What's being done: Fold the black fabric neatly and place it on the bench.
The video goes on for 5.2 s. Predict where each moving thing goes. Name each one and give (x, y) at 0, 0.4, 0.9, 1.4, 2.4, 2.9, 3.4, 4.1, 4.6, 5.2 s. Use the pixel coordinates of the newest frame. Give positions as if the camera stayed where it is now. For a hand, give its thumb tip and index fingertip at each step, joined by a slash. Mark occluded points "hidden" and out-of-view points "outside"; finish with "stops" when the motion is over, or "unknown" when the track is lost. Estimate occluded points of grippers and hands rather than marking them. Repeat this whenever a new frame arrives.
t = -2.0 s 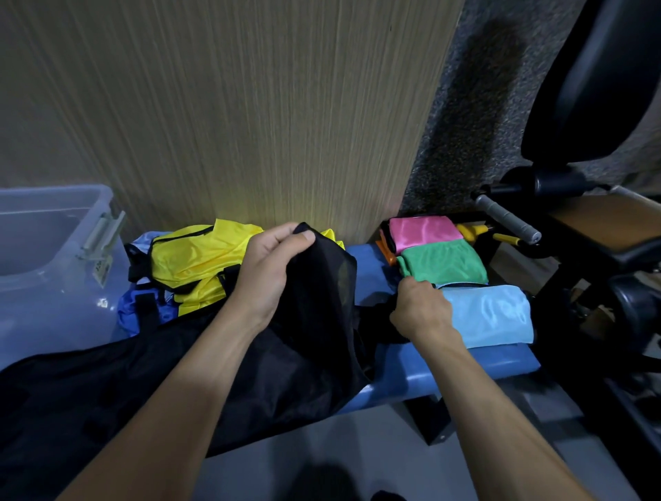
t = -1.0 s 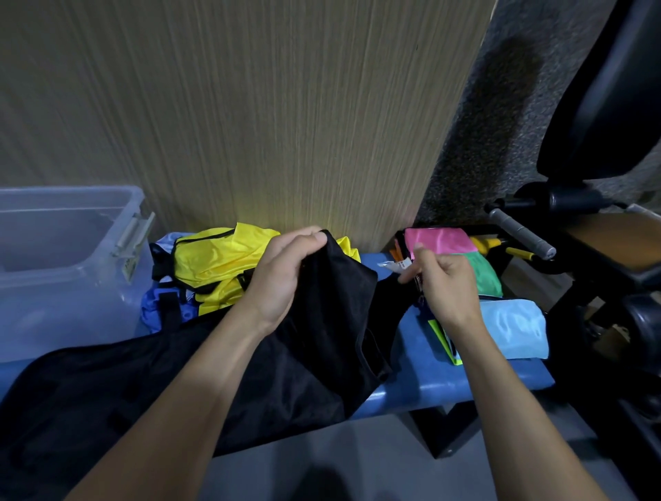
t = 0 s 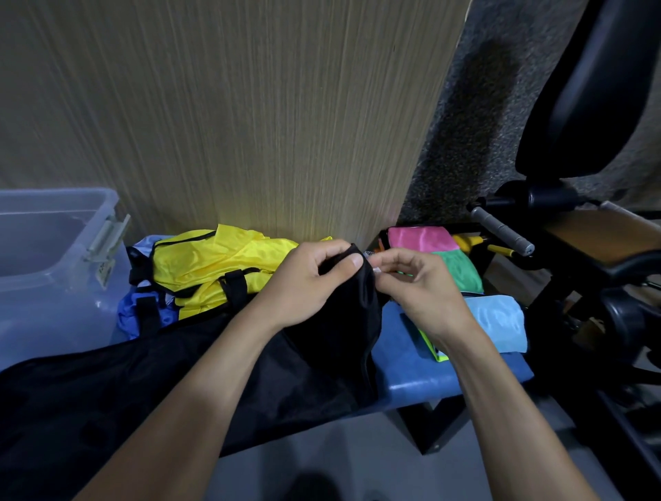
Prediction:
black fabric vest: (258, 372) (262, 372) (270, 375) (274, 375) (206, 372) (191, 378) (192, 379) (194, 377) (221, 373) (246, 381)
left hand: (359, 255)/(360, 272) (358, 254)/(363, 271) (367, 254)/(360, 271) (359, 247)/(364, 265) (372, 332)/(384, 333) (335, 374)/(335, 359) (360, 386)/(356, 375) (372, 379)/(363, 358) (398, 414)/(408, 369) (267, 303)/(248, 316)
right hand: (370, 276)/(365, 270) (370, 272)/(366, 253) (385, 279)/(385, 256) (367, 284)/(384, 300) (371, 254)/(379, 268) (374, 254)/(379, 268) (369, 254)/(375, 268) (375, 252)/(381, 268) (393, 249)/(393, 260) (388, 263)/(393, 275)

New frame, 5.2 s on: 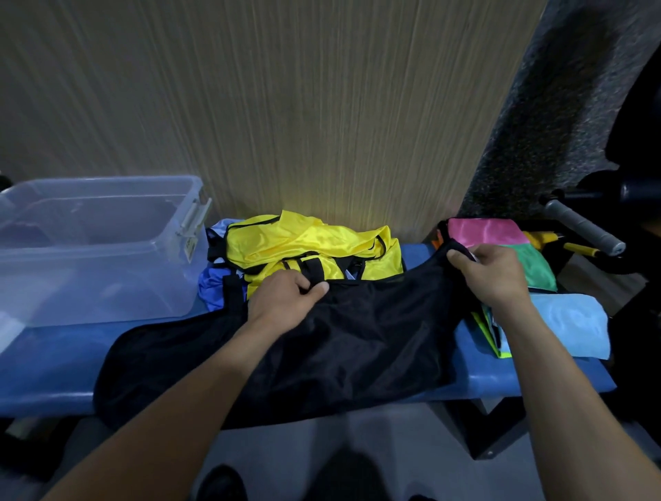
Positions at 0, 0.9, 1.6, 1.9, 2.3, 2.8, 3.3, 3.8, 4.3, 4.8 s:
black fabric vest: (305, 353) (363, 333) (271, 357) (250, 370) (270, 359) (273, 359) (269, 360) (267, 362) (271, 361) (265, 359)
left hand: (326, 284)/(308, 294) (365, 355)/(367, 311) (237, 298)/(252, 300) (181, 283)/(206, 305) (194, 308)/(190, 318) (185, 309)/(186, 315) (185, 307)/(184, 316) (184, 307)/(183, 317) (179, 320)/(179, 313) (150, 335)/(152, 319)
right hand: (449, 252)/(453, 265) (507, 224)/(516, 229) (266, 252)/(268, 256) (163, 328)/(173, 323) (315, 305)/(317, 295) (311, 285)/(316, 292) (274, 318)/(277, 301) (280, 306)/(277, 297) (275, 303)/(282, 303) (314, 299)/(334, 292)

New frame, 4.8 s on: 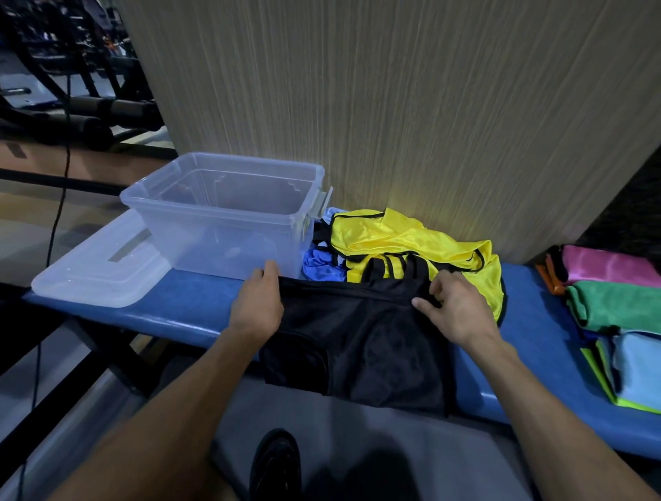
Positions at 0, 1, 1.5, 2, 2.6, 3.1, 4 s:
black fabric vest: (359, 341) (438, 340) (441, 340) (394, 336) (368, 319) (367, 319) (428, 314)
left hand: (267, 296)/(270, 283) (431, 346)/(420, 299) (439, 370)/(431, 313) (386, 255)/(390, 275) (333, 290)/(335, 277) (366, 405)/(378, 356) (400, 318)/(398, 297)
right hand: (414, 297)/(435, 295) (499, 308)/(501, 321) (490, 318)/(489, 324) (392, 283)/(396, 275) (381, 352)/(378, 319) (411, 423)/(386, 352) (450, 273)/(476, 312)

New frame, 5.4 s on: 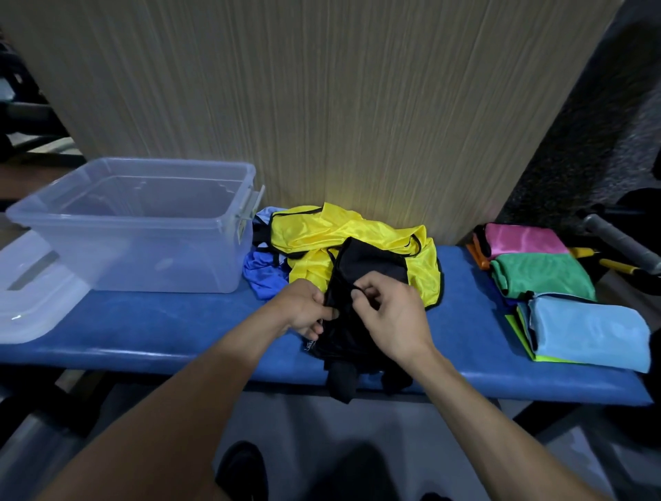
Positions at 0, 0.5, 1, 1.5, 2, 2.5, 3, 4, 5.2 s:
black fabric vest: (356, 310) (362, 305) (369, 308) (371, 310) (366, 308) (362, 308) (364, 307) (369, 303) (382, 322)
left hand: (334, 314)/(318, 307) (331, 293)/(320, 298) (370, 348)/(384, 327) (371, 352)/(387, 336) (334, 333)/(358, 334) (331, 394)/(341, 373) (328, 395)/(347, 382) (357, 319)/(357, 322) (356, 283)/(334, 309)
right hand: (355, 293)/(355, 295) (344, 344)/(332, 310) (399, 397)/(378, 363) (397, 361)/(395, 362) (382, 336)/(397, 323) (370, 357)/(371, 322) (376, 373)/(352, 322) (392, 353)/(376, 327) (405, 302)/(404, 302)

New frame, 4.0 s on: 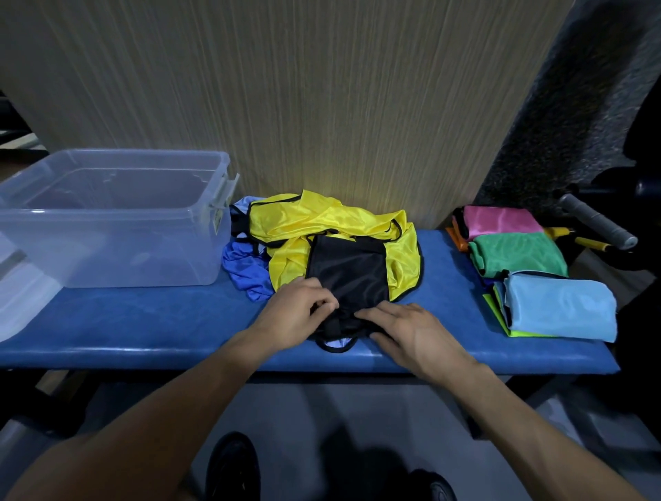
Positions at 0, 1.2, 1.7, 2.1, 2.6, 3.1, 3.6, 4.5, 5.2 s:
black fabric vest: (348, 287) (364, 302) (360, 297) (361, 297) (369, 295) (364, 294) (359, 285) (363, 291) (377, 297)
left hand: (336, 304)/(337, 307) (335, 268)/(313, 295) (323, 267)/(306, 281) (346, 269)/(343, 268) (354, 280)/(345, 282) (346, 284)/(351, 273) (340, 271)/(339, 273) (327, 284)/(349, 270) (340, 287)/(355, 283)
right hand: (372, 335)/(356, 310) (383, 285)/(383, 285) (380, 274)/(385, 291) (382, 270)/(393, 293) (389, 284)/(384, 276) (372, 293)/(379, 290) (372, 285)/(370, 275) (380, 268)/(400, 286) (382, 272)/(398, 288)

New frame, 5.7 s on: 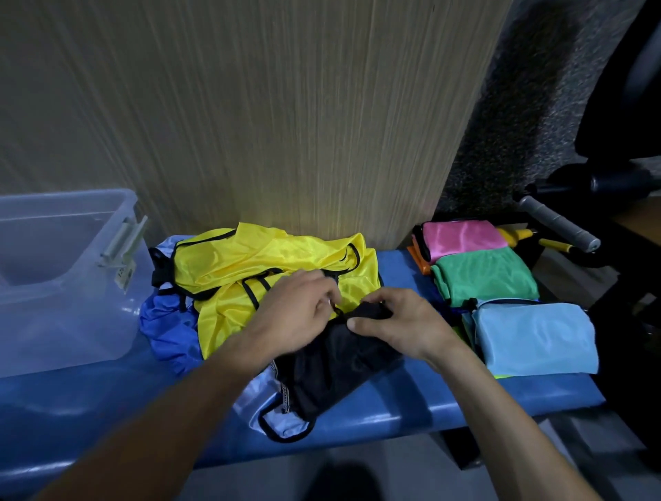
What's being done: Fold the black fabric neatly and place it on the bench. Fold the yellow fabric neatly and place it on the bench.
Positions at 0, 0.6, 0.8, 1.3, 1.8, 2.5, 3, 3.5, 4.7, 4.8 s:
black fabric vest: (333, 359) (366, 275) (366, 252) (360, 253) (365, 250) (333, 281) stops
yellow vest with black trim: (268, 274) (228, 290) (227, 289) (237, 291) (238, 291) (236, 306) (241, 342) (309, 332) (310, 399) (311, 386)
left hand: (324, 300)/(338, 300) (278, 290)/(306, 285) (268, 292)/(294, 287) (325, 275)/(338, 255) (317, 282)/(319, 266) (219, 301)/(214, 257) (246, 272)/(252, 281) (280, 411)/(277, 323) (231, 279)/(243, 290) (198, 261)/(215, 261)
right hand: (342, 323)/(359, 306) (386, 260)/(396, 255) (383, 239)/(390, 238) (376, 237)/(379, 231) (361, 269)/(365, 245) (290, 380)/(284, 373) (261, 363)/(291, 269) (402, 237)/(371, 238) (365, 276)/(354, 291) (387, 272)/(391, 295)

